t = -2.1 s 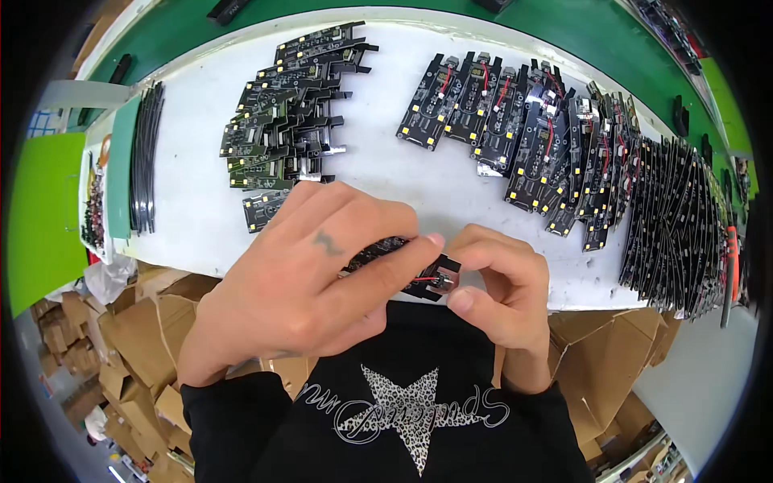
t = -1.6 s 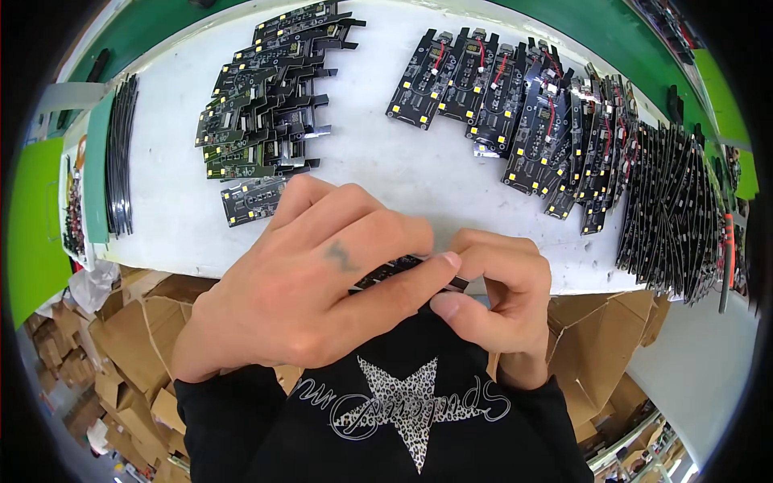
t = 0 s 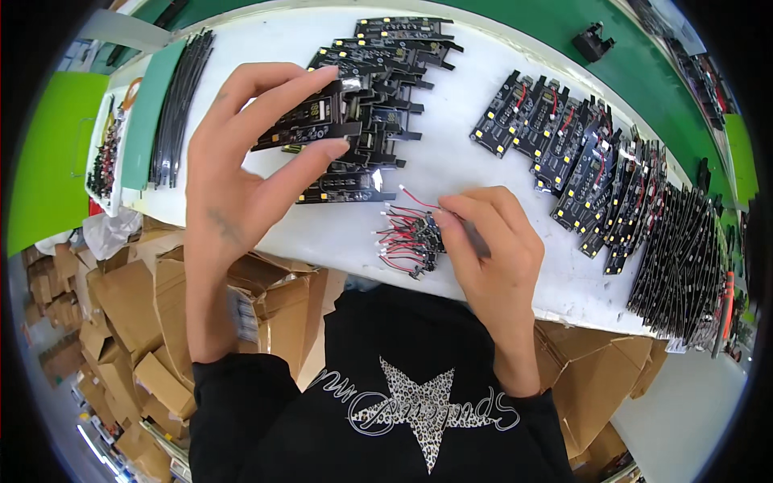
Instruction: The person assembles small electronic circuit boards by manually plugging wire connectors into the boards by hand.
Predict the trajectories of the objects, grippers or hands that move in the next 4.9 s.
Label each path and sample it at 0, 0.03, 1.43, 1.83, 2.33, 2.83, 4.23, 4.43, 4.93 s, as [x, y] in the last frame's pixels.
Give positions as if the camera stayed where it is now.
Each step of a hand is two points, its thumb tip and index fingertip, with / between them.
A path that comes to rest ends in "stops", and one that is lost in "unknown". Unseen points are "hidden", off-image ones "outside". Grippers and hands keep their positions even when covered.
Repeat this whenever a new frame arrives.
black circuit board: [501, 115] [501, 115] [498, 110] [496, 253] [474, 272] [410, 251] hidden hidden hidden
small connector with red wire: [521, 94] [521, 94] [505, 106] [515, 278] [495, 296] [503, 293] [434, 216] hidden hidden
left hand: [317, 151]/[327, 77] [321, 142]/[328, 71] [444, 140]/[514, 77] [439, 256]/[526, 237] [446, 293]/[515, 259] [398, 292]/[437, 210] [336, 206]/[329, 165] [407, 172]/[433, 124] [562, 165]/[577, 117]
right hand: [440, 224]/[449, 207] [439, 222]/[447, 204] [488, 254]/[500, 238] [510, 290]/[516, 273] [492, 299]/[509, 297] [496, 305]/[500, 290] [453, 239]/[455, 220] [469, 245]/[475, 230] [511, 256]/[523, 244]

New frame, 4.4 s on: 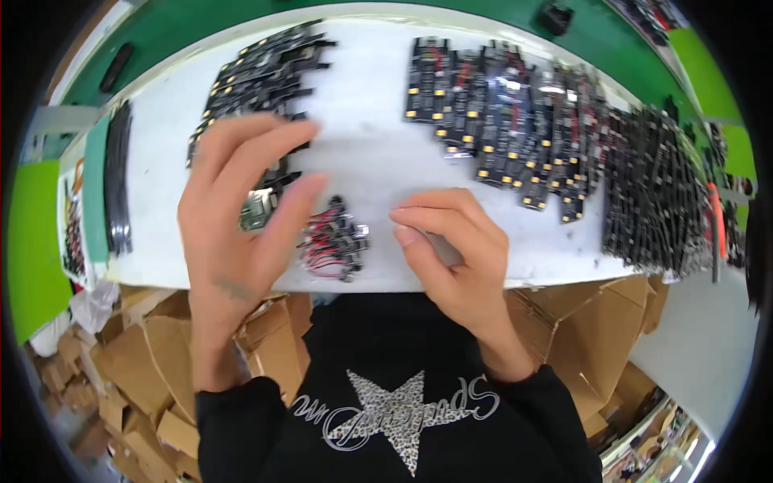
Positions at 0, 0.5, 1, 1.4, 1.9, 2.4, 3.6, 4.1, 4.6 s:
black circuit board: [502, 130] [506, 121] [489, 120] [463, 206] [458, 239] [318, 223] [220, 95] hidden hidden
small connector with red wire: hidden [532, 99] [515, 127] [494, 220] [480, 253] [474, 250] [397, 228] [347, 225] hidden
left hand: [314, 177]/[320, 124] [488, 125]/[491, 69] [464, 139]/[511, 92] [426, 231]/[512, 169] [436, 267]/[507, 222] [335, 256]/[347, 181] [262, 90]/[248, 48] [288, 100]/[304, 44] [546, 111]/[532, 82]
right hand: [405, 233]/[404, 216] [451, 233]/[458, 219] [488, 227]/[496, 212] [494, 230]/[497, 211] [472, 255]/[486, 255] [476, 262]/[474, 243] [413, 235]/[412, 217] [368, 242]/[363, 224] [400, 231]/[406, 214]

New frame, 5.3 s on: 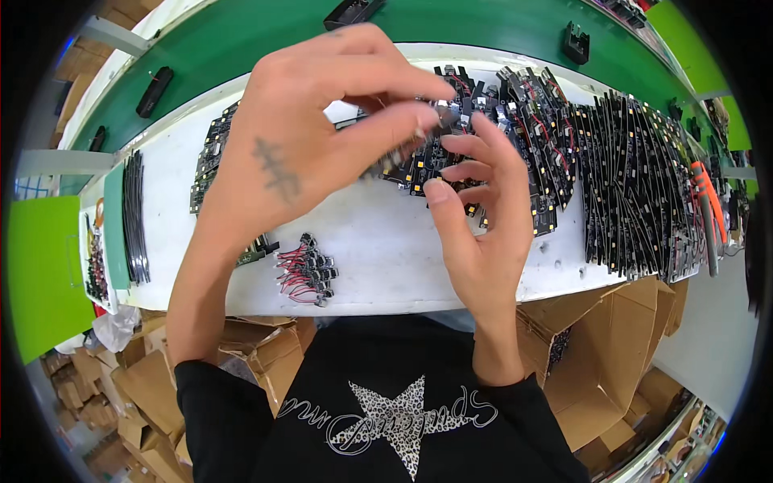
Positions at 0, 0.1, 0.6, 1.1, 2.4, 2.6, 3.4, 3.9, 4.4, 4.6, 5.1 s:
black circuit board: [399, 147] [404, 180] [407, 200] [386, 225] [327, 302] [199, 267] hidden hidden hidden hidden hidden
black circuit board: hidden [352, 134] [352, 134] [352, 134] [352, 134] [352, 134] [352, 134] [355, 147] [373, 279] [383, 279] [358, 292]
small connector with red wire: hidden [428, 173] [441, 206] [440, 261] [394, 336] [350, 272] hidden hidden hidden hidden hidden
small connector with red wire: hidden hidden hidden hidden hidden hidden hidden hidden [413, 281] [406, 285] [373, 276]
left hand: [407, 116]/[435, 93] [415, 141]/[451, 106] [367, 222]/[431, 155] [360, 250]/[431, 210] [331, 325]/[341, 265] [230, 279]/[201, 228] [256, 212]/[236, 156] [339, 170]/[371, 125] [372, 298]/[397, 259] [383, 299]/[411, 249] [368, 314]/[393, 273]
right hand: [427, 185]/[460, 130] [429, 187]/[452, 138] [426, 229]/[438, 192] [422, 274]/[441, 259] [390, 332]/[395, 322] [362, 280]/[356, 267] [353, 253]/[346, 235] [402, 255]/[401, 243] [424, 295]/[420, 261] [414, 290]/[416, 276] [397, 305]/[407, 299]

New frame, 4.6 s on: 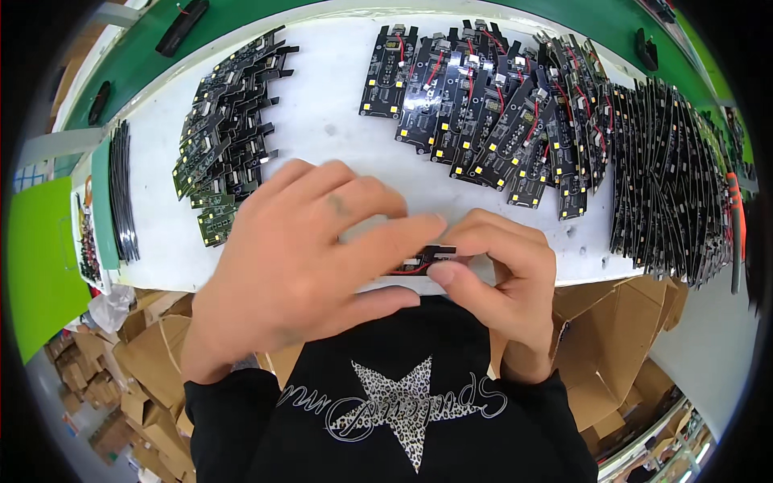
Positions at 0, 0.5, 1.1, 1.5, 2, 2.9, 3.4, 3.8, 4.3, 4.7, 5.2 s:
black circuit board: [396, 261] [366, 274] [177, 192] hidden hidden hidden hidden hidden hidden hidden hidden
black circuit board: hidden hidden hidden hidden hidden hidden hidden hidden [553, 111] [354, 133] [256, 150]
black circuit board: hidden hidden hidden hidden hidden hidden hidden hidden [568, 159] [418, 174] [454, 117]
small connector with red wire: [423, 268] [383, 255] [343, 242] hidden hidden hidden hidden hidden hidden hidden hidden
small connector with red wire: hidden hidden hidden hidden hidden hidden hidden hidden hidden [347, 82] [249, 117]
small connector with red wire: hidden hidden hidden hidden hidden hidden hidden hidden hidden [415, 152] [430, 94]
left hand: [395, 283]/[432, 228] [376, 298]/[409, 255] [203, 208]/[175, 149] [257, 147]/[234, 98] [331, 106]/[287, 67] [274, 144]/[266, 78] [441, 96]/[476, 38] [580, 130]/[551, 61] [570, 128]/[565, 68] [385, 102]/[383, 70] [223, 152]/[271, 138]
right hand: [430, 273]/[434, 258] [411, 290]/[422, 285] [358, 250]/[347, 231] [371, 210]/[349, 181] [336, 209]/[333, 180] [314, 266]/[303, 244] [314, 294]/[315, 283] [326, 330]/[342, 320] [367, 339]/[374, 335] [410, 212]/[440, 160] [455, 142]/[482, 94]

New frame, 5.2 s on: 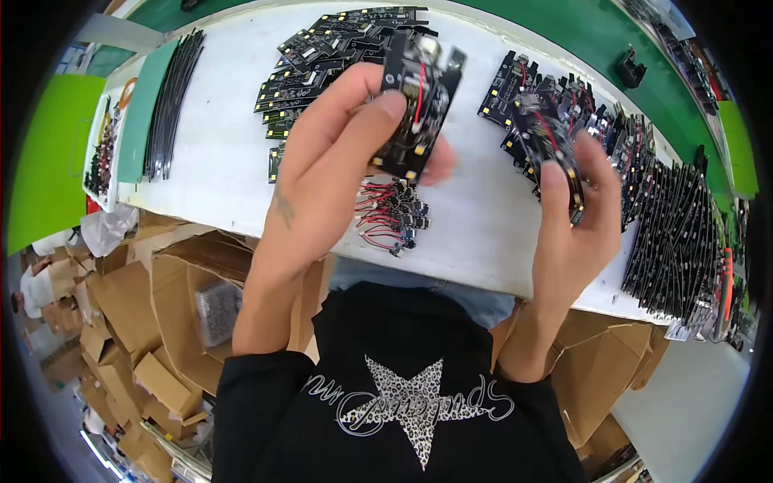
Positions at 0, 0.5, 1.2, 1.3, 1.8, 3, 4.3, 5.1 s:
black circuit board: [414, 106] [450, 260] [415, 301] [409, 299] [260, 172] hidden hidden hidden
black circuit board: [550, 151] [508, 152] [508, 152] [508, 152] [508, 152] [523, 176] [264, 172] hidden
small connector with red wire: [423, 75] [477, 264] [441, 334] [438, 341] [427, 203] hidden hidden hidden
small connector with red wire: [543, 127] [505, 128] [505, 128] [505, 128] [505, 128] [525, 163] [509, 233] [447, 172]
left hand: [385, 91]/[427, 104] [419, 258]/[467, 228] [422, 321]/[448, 287] [416, 319]/[439, 281] [279, 197]/[278, 125] [525, 216]/[515, 128] [276, 199]/[260, 145] [443, 269]/[487, 258]
right hand: [548, 171]/[579, 143] [480, 272]/[490, 255] [458, 324]/[464, 316] [460, 325]/[464, 318] [452, 217]/[453, 193] [488, 239]/[517, 235] [513, 249]/[517, 234] [555, 162]/[592, 135]

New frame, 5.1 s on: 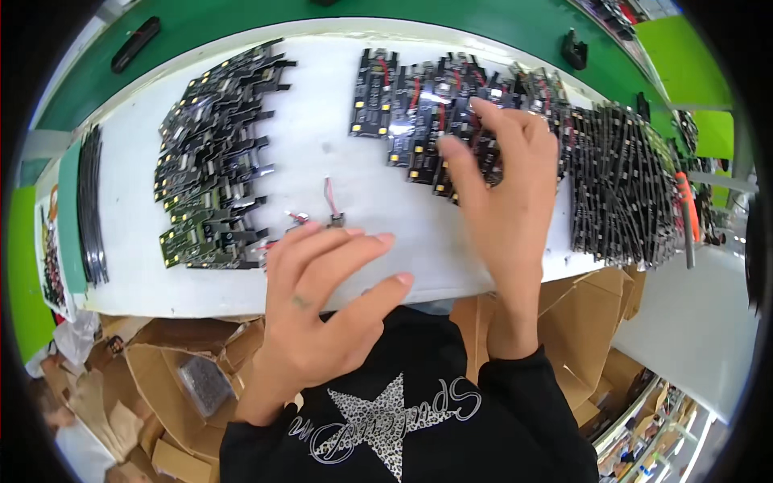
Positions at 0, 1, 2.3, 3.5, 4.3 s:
black circuit board: [489, 157] [419, 274] [172, 260] hidden hidden
black circuit board: hidden hidden hidden [489, 222] [368, 296]
small connector with red wire: hidden [446, 276] [366, 238] hidden hidden
small connector with red wire: hidden hidden hidden [514, 236] [403, 301]
left hand: [363, 297]/[398, 278] [395, 276]/[433, 206] [188, 273]/[168, 229] [445, 246]/[475, 165] [342, 305]/[381, 274]
right hand: [452, 146]/[486, 104] [423, 298]/[447, 259] [381, 252]/[383, 232] [446, 222]/[514, 209] [398, 310]/[411, 291]

